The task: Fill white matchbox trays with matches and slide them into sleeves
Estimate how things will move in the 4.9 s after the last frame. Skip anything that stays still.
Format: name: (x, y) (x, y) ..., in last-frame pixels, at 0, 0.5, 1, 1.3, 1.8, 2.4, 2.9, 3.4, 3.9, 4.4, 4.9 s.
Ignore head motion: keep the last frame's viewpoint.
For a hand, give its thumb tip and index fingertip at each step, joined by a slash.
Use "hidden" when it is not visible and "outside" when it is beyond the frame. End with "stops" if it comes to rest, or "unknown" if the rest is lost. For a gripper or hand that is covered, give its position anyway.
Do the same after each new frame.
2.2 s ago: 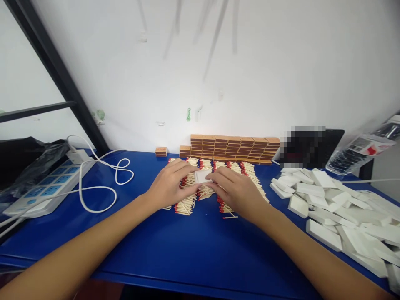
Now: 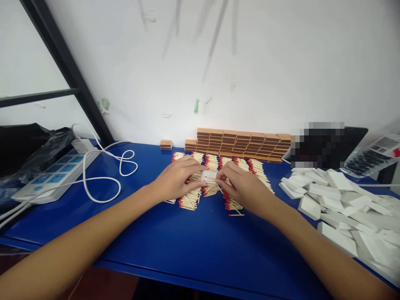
white matchbox tray: (209, 177) (208, 171) (204, 166) (205, 166) (201, 158) (208, 168) (209, 169) (208, 171) (209, 173) (211, 177) (208, 170)
left hand: (207, 185)/(211, 172) (205, 179)/(206, 166) (202, 174)/(204, 162) (202, 174)/(204, 161) (199, 166)/(199, 156) (204, 176)/(205, 162) (204, 178)/(208, 164) (203, 178)/(206, 165) (206, 181)/(208, 167) (211, 187)/(214, 172) (204, 178)/(206, 165)
right hand: (218, 180)/(219, 182) (222, 176)/(220, 177) (209, 203)/(211, 206) (215, 184)/(215, 188) (216, 178)/(218, 181) (214, 194)/(216, 198) (215, 195)/(216, 199) (216, 196)/(219, 200) (216, 181)/(219, 185) (218, 179)/(218, 183) (213, 203)/(214, 205)

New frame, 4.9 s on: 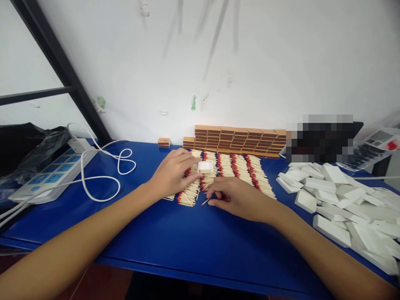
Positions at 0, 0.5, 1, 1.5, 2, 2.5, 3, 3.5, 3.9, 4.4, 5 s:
white matchbox tray: (206, 167) (206, 168) (206, 168) (208, 172) (208, 173) (204, 166) (205, 167) (206, 170) (206, 170) (206, 171) (210, 177)
red-tipped match: (206, 201) (208, 192) (209, 183) (210, 174) hidden hidden hidden hidden hidden hidden hidden
red-tipped match: hidden hidden hidden (210, 195) (210, 195) (210, 195) (209, 196) (212, 199) (210, 199) (211, 189) (211, 176)
left hand: (202, 175)/(204, 162) (202, 176)/(204, 162) (202, 175)/(204, 162) (206, 180)/(208, 165) (207, 182)/(209, 167) (201, 174)/(201, 161) (202, 175)/(202, 162) (204, 178)/(204, 165) (203, 177)/(205, 165) (205, 179)/(206, 166) (211, 187)/(213, 171)
right hand: (211, 200)/(212, 202) (215, 192)/(216, 194) (215, 190)/(217, 195) (217, 174)/(218, 176) (217, 175)/(216, 178) (218, 192)/(213, 194) (214, 194)/(212, 199) (215, 184)/(216, 189) (214, 197)/(212, 199) (215, 181)/(217, 185) (218, 177)/(216, 178)

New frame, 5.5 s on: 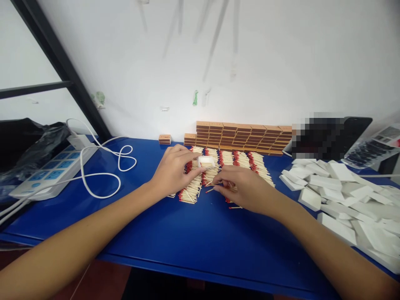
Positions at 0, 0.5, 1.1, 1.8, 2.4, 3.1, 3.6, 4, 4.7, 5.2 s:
white matchbox tray: (206, 162) (207, 163) (208, 165) (208, 166) (213, 173) (209, 167) (209, 167) (210, 168) (213, 173) (213, 174)
red-tipped match: (211, 190) (211, 190) (211, 194) (214, 195) (214, 171) hidden hidden hidden hidden hidden
left hand: (206, 170)/(202, 157) (206, 172)/(203, 159) (206, 173)/(203, 159) (207, 174)/(204, 161) (213, 183)/(213, 167) (208, 174)/(205, 161) (208, 174)/(205, 162) (207, 175)/(206, 161) (212, 181)/(212, 165) (214, 184)/(215, 168)
right hand: (217, 185)/(217, 188) (220, 187)/(220, 192) (216, 191)/(218, 196) (221, 191)/(225, 196) (221, 172)/(221, 174) (220, 188)/(222, 191) (220, 190)/(221, 193) (217, 191)/(219, 196) (221, 170)/(223, 171) (222, 171)/(222, 174)

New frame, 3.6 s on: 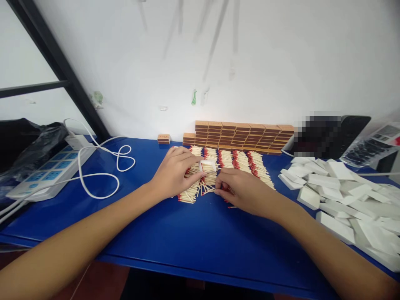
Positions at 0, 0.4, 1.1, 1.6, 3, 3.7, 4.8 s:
white matchbox tray: (208, 167) (209, 168) (212, 172) (212, 174) (207, 165) (208, 169) (208, 166)
left hand: (207, 174)/(204, 161) (206, 174)/(205, 161) (211, 180)/(211, 165) (213, 184)/(214, 167) (207, 172)/(204, 159) (207, 177)/(207, 163) (206, 173)/(205, 160)
right hand: (219, 189)/(220, 192) (216, 191)/(218, 195) (220, 170)/(222, 171) (221, 171)/(221, 174) (219, 185)/(220, 190) (221, 173)/(221, 177) (204, 193)/(210, 193)

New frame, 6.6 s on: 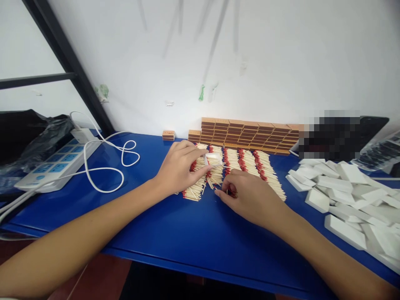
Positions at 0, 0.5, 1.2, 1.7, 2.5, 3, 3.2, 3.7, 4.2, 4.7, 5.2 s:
red-tipped match: hidden hidden (209, 196) (209, 196) (209, 196) (209, 196) (209, 195) (207, 195) (217, 173) (217, 164) hidden
left hand: (213, 167)/(210, 154) (213, 168)/(210, 154) (212, 168)/(209, 154) (213, 168)/(208, 155) (212, 168)/(209, 155) (210, 168)/(208, 154) (210, 168)/(208, 155) (211, 168)/(208, 155) (213, 171)/(210, 158) (216, 175)/(215, 160) (211, 167)/(206, 154)
right hand: (220, 190)/(228, 195) (220, 182)/(224, 188) (223, 194)/(227, 197) (228, 180)/(232, 185) (221, 179)/(225, 184) (220, 185)/(225, 191) (219, 193)/(219, 198) (214, 196)/(214, 198) (224, 174)/(225, 178) (227, 167)/(225, 169) (226, 184)/(224, 189)

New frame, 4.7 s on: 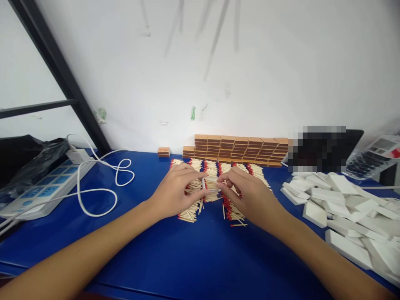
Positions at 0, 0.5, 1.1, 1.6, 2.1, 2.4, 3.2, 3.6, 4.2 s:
white matchbox tray: (211, 183) (206, 176) stops
left hand: (212, 193)/(210, 177) (206, 184)/(201, 171) stops
right hand: (221, 184)/(220, 186) (224, 201)/(222, 207) (220, 199)/(220, 206) (220, 198)/(220, 205) (219, 198)/(219, 204) (219, 198)/(219, 204) (216, 198)/(218, 206) (213, 198)/(214, 204) (212, 198)/(214, 205)

